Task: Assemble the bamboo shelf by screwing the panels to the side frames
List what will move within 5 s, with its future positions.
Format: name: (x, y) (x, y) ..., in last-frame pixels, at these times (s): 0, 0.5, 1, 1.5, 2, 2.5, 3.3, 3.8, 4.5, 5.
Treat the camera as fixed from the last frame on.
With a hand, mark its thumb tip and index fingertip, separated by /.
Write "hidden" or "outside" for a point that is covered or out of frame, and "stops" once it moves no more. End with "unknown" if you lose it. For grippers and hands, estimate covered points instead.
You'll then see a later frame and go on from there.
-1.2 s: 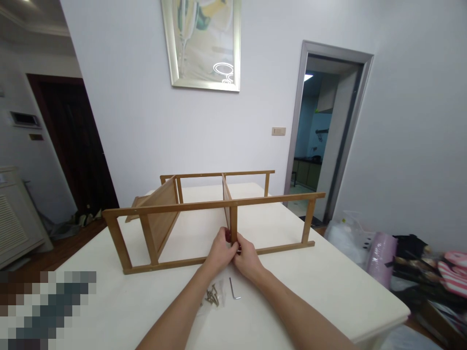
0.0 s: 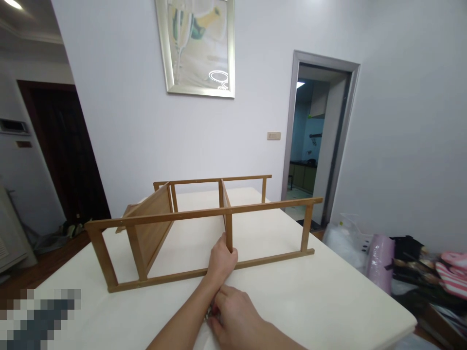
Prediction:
brass screw: hidden hidden (237, 239) (241, 209) (235, 213) (233, 214) (231, 213) stops
right hand: (215, 319)/(214, 316) (219, 316)/(214, 318) (238, 242)/(230, 238) (245, 210)/(240, 207) (240, 214)/(236, 213) (237, 215)/(234, 216) (235, 212)/(233, 215) stops

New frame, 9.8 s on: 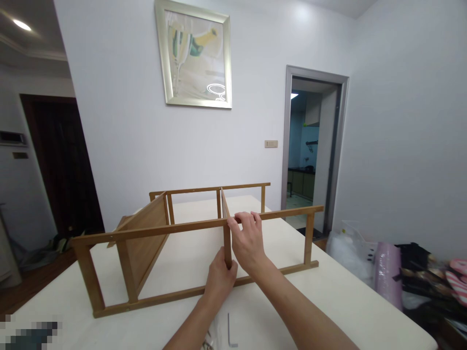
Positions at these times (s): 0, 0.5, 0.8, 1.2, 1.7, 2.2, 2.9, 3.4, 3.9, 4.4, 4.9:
right hand: (239, 224)/(228, 219) (232, 224)/(228, 220) (236, 226)/(227, 219) (236, 225)/(228, 220) (235, 224)/(229, 220) (235, 225)/(228, 219) (230, 221)/(230, 223) (230, 223)/(228, 223) (233, 223)/(229, 223) (237, 247)/(235, 246) (241, 283)/(237, 280)

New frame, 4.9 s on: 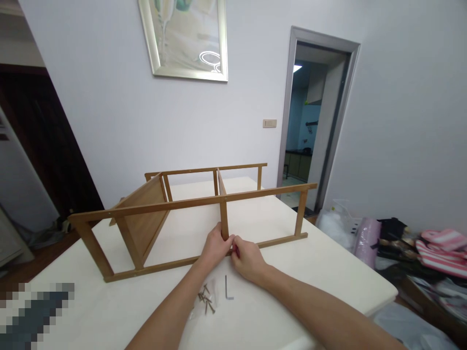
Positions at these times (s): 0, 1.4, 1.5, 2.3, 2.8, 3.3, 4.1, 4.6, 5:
brass screw: hidden hidden hidden (206, 293) (215, 271) (242, 235) (233, 239) stops
left hand: (231, 235)/(229, 229) (231, 239)/(227, 244) (231, 239)/(228, 245) (233, 239)/(229, 247) (235, 245)/(229, 249) (225, 258)/(227, 248) (224, 257)/(222, 254) (226, 254)/(225, 252) (227, 253)/(226, 252)
right hand: (237, 252)/(234, 250) (215, 316)/(205, 306) (216, 311)/(205, 305) (220, 294)/(203, 295) (219, 270)/(211, 275) (245, 225)/(241, 231) (238, 240)/(231, 240) (238, 241)/(230, 241) (240, 238)/(233, 238)

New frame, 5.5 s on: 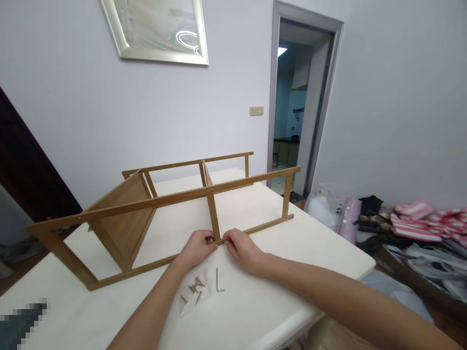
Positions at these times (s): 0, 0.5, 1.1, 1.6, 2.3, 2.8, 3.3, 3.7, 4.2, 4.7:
left hand: (216, 245)/(218, 244) (216, 246)/(217, 246) (216, 245)/(217, 245) (216, 238)/(219, 233) (213, 245)/(219, 240) stops
right hand: (229, 240)/(224, 239) (227, 249)/(227, 241) (225, 248)/(225, 242) (223, 248)/(223, 241) (223, 247)/(222, 239) (220, 246)/(224, 243) (223, 246)/(224, 241) stops

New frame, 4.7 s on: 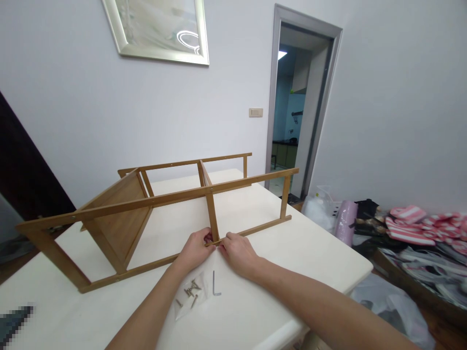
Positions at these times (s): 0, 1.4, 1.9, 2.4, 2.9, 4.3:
bamboo ladder-shaped side frame: (212, 215) (212, 215) (212, 215) (213, 215) (210, 217) (208, 231)
left hand: (211, 246)/(216, 241) (214, 245)/(217, 243) (216, 244)/(217, 242) (213, 244)/(216, 241) (212, 246)/(214, 245) (208, 248)/(210, 250)

